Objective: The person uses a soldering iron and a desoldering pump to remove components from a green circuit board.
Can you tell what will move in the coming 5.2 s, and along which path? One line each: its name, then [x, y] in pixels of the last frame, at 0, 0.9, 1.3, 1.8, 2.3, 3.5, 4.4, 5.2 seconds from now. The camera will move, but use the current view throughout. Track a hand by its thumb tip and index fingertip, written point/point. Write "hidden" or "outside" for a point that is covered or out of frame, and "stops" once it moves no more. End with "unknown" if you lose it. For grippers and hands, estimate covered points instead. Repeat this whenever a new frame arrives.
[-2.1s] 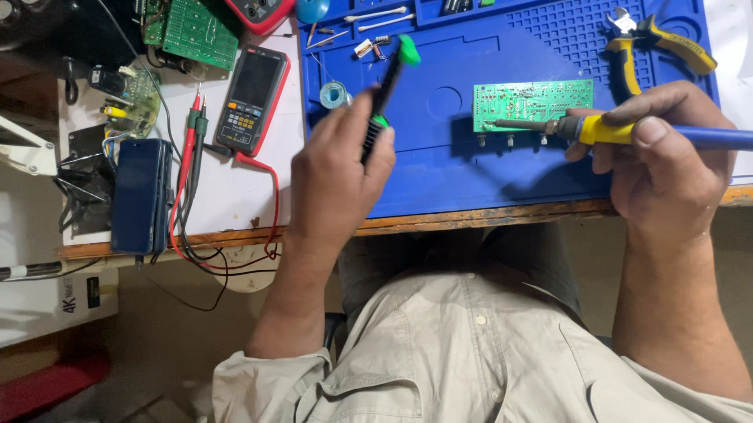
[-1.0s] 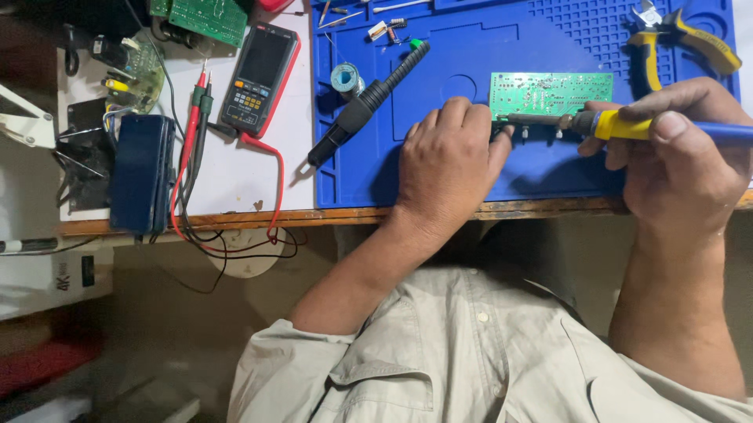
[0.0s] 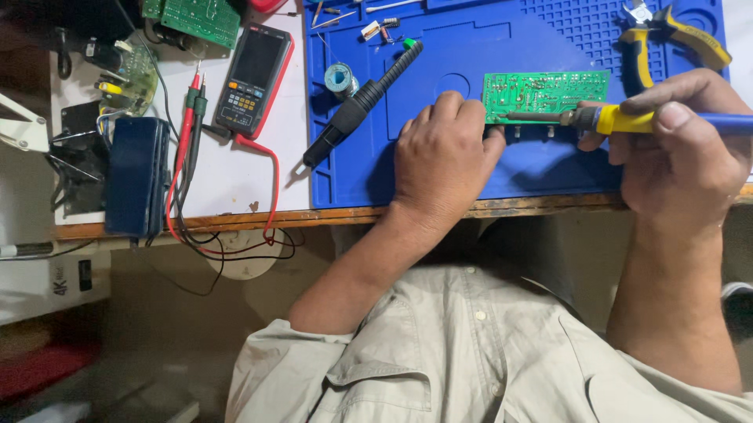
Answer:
blue and yellow soldering iron: [620, 119] [581, 65] [564, 47] [572, 41] [613, 101] [615, 98] [614, 97] [624, 96]
green circuit board with knobs: [546, 95] [544, 84] [533, 82] [535, 81] [549, 81] stops
left hand: [493, 138]/[472, 136] [506, 121]/[478, 124] [505, 121]/[481, 120] [502, 116]/[480, 116] [504, 119]/[481, 122] [502, 120]/[480, 123] [497, 123]/[478, 127] [499, 123]/[477, 116]
right hand: [665, 121]/[634, 117] [571, 113]/[580, 94] [552, 98]/[562, 68] [544, 97]/[568, 60] [661, 97]/[651, 96] [661, 97]/[642, 95] [659, 96]/[645, 93] [669, 99]/[652, 91]

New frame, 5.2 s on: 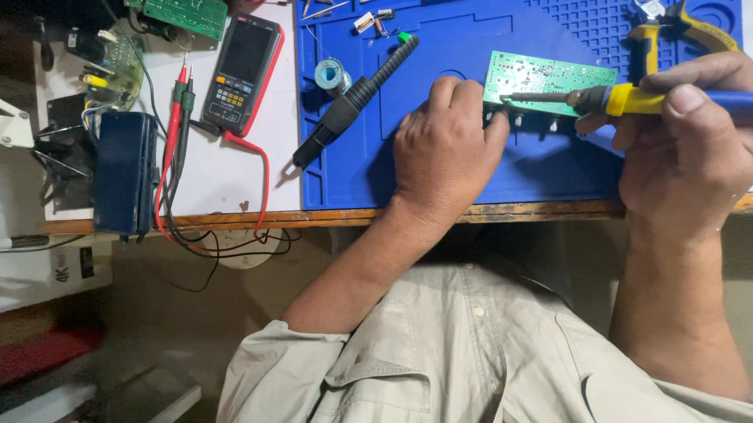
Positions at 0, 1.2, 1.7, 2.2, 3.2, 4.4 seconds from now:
blue and yellow soldering iron: [628, 100] [615, 105] [614, 108] [620, 110] [654, 89] outside
small metal potentiometer: hidden hidden hidden hidden [429, 128] [431, 156]
left hand: [496, 124]/[474, 117] [496, 124]/[470, 125] [495, 126]/[469, 125] [492, 131]/[468, 121] [400, 135]/[409, 145] [424, 180]/[413, 144]
right hand: [676, 105]/[659, 95] [657, 112]/[643, 100] [654, 113]/[640, 103] [661, 114]/[646, 105] [703, 98]/[685, 89] outside

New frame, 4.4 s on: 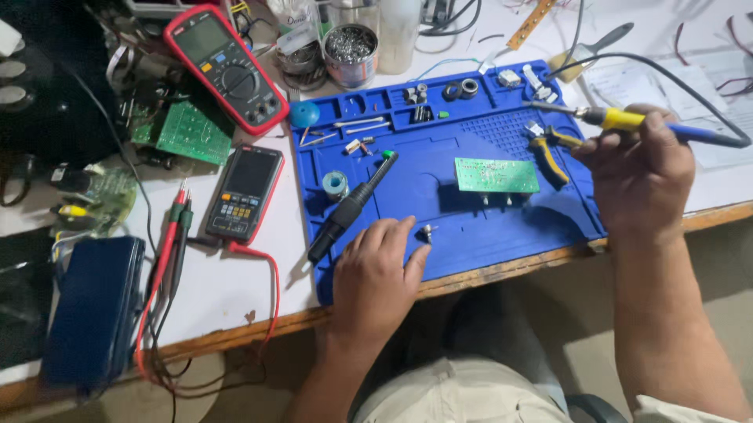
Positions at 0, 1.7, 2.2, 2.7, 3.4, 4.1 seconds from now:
left hand: [426, 255]/[413, 227] [410, 288]/[406, 264] [412, 250]/[406, 236] [418, 250]/[414, 236] outside [545, 301]/[558, 318]

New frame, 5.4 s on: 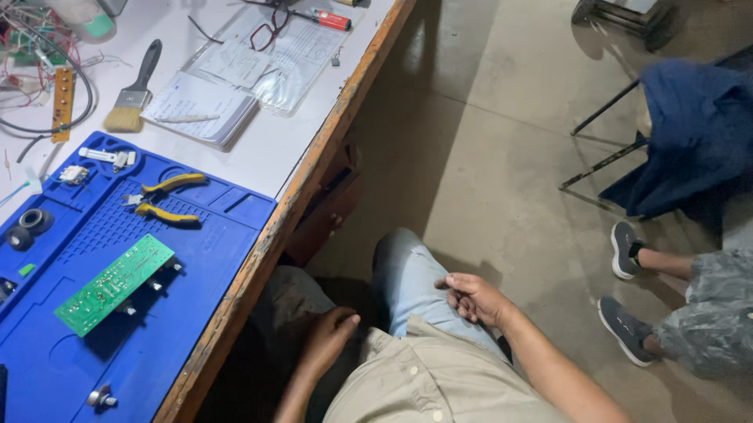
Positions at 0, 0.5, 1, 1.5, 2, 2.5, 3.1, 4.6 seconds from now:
green circuit board with knobs: [114, 284] [114, 284] [114, 284] [114, 284] [114, 284] [114, 284] [114, 284] [161, 283]
left hand: [357, 325]/[359, 321] [243, 324]/[263, 291] [336, 309]/[349, 305] [371, 360]/[362, 352] [372, 351]/[370, 336] [369, 349]/[362, 340] [309, 376]/[311, 380] [191, 346]/[133, 315]
right hand: [448, 286]/[438, 294] [511, 223]/[465, 212] [413, 293]/[416, 254] [403, 279]/[390, 246] [412, 288]/[401, 267] [364, 275]/[381, 242] [333, 350]/[313, 345] [146, 323]/[123, 291]

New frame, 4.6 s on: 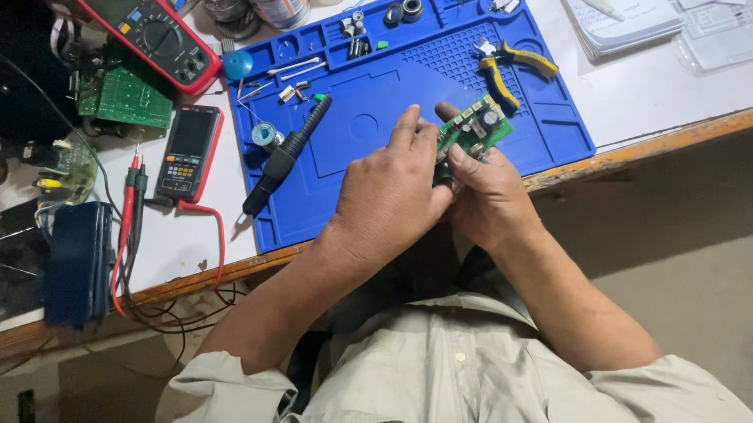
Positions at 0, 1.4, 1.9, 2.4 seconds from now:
left hand: [439, 195]/[429, 137] [323, 239]/[329, 221] [334, 238]/[350, 229] [331, 229]/[347, 220]
right hand: [452, 157]/[440, 113] [525, 144]/[508, 79] outside outside

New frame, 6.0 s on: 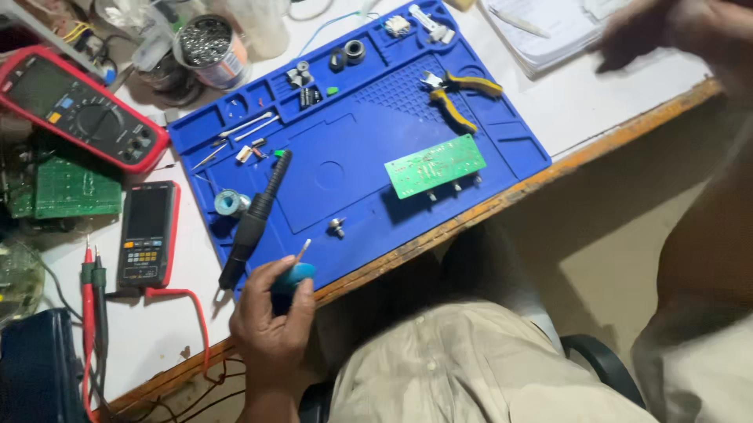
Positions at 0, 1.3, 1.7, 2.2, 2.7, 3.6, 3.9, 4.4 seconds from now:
round teal-blue tool with thin tip: [293, 276] [377, 319] [381, 316] [386, 314] [388, 314] [384, 313] [385, 311] hidden
wooden tool drawer: hidden [535, 202] [535, 213] [539, 221] stops
left hand: [306, 289]/[291, 268] [376, 301]/[360, 290] [382, 308]/[367, 293] [387, 313]/[378, 296] [390, 311]/[382, 296] [385, 311]/[378, 296] [389, 309]/[380, 293] [393, 308]/[379, 287]
right hand: [678, 23]/[606, 47] [532, 242]/[540, 238] [532, 270]/[537, 272] [552, 219]/[559, 220] [530, 234]/[531, 231] [557, 207]/[554, 196] [536, 223]/[537, 208] [583, 201]/[564, 197]

